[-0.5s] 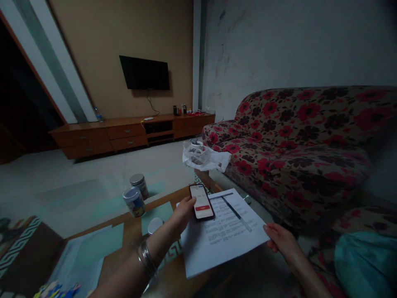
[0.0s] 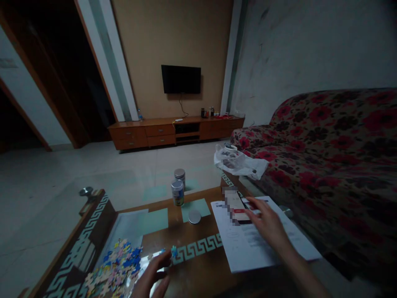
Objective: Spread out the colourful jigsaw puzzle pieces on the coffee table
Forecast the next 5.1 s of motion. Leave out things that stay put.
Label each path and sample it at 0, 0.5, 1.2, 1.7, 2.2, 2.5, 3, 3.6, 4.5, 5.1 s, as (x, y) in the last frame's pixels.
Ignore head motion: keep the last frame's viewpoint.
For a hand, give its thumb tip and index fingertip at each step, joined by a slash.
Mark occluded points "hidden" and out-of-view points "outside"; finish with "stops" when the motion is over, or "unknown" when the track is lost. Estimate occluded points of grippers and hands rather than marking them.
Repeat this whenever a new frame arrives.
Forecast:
open colourful puzzle tin: (178, 193) (186, 188) (197, 181) stops
pile of colourful jigsaw pieces: (116, 270) (116, 270) (116, 270) (114, 276) (114, 277) (117, 276) (110, 279) (101, 281) (99, 280) (106, 277)
yellow jigsaw piece: hidden hidden hidden hidden hidden (81, 275) (69, 280) hidden hidden hidden
right hand: (249, 211)/(246, 202) (184, 186)/(186, 186) (155, 225)/(152, 217) (132, 260)/(127, 257) (137, 254)/(131, 254) (137, 256)/(130, 252) (130, 257)/(125, 258) (120, 266)/(113, 273) (109, 277)/(103, 281) (121, 248)/(121, 246)

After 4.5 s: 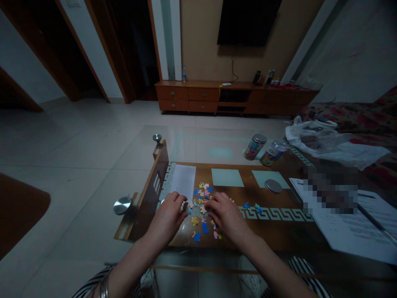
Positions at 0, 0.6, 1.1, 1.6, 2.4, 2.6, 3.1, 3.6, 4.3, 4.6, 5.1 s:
pile of colourful jigsaw pieces: (205, 209) (208, 209) (211, 213) (214, 216) (218, 211) stops
blue jigsaw piece: (197, 238) (197, 238) (197, 238) (194, 240) (182, 243) stops
blue jigsaw piece: (205, 228) (205, 228) (205, 228) (205, 228) (192, 242) (188, 242) (188, 241) (189, 243) (187, 242) stops
left hand: (182, 211)/(187, 206) (191, 195)/(193, 192) (192, 205)/(197, 203) (188, 238)/(194, 242) (175, 245)/(182, 240) (176, 244)/(182, 239) (175, 244)/(182, 240) (175, 244)/(180, 240) (175, 242)/(181, 244) (177, 241)/(181, 243) (179, 239)/(182, 243)
right hand: (211, 210)/(206, 211) (214, 192)/(211, 190) (210, 192)/(213, 191) (208, 201)/(207, 205) (196, 246)/(192, 242) (193, 246)/(189, 242) (192, 244)/(185, 241) (187, 250)/(186, 244) (189, 246)/(188, 243) (189, 244)/(187, 244) (190, 242)/(187, 245)

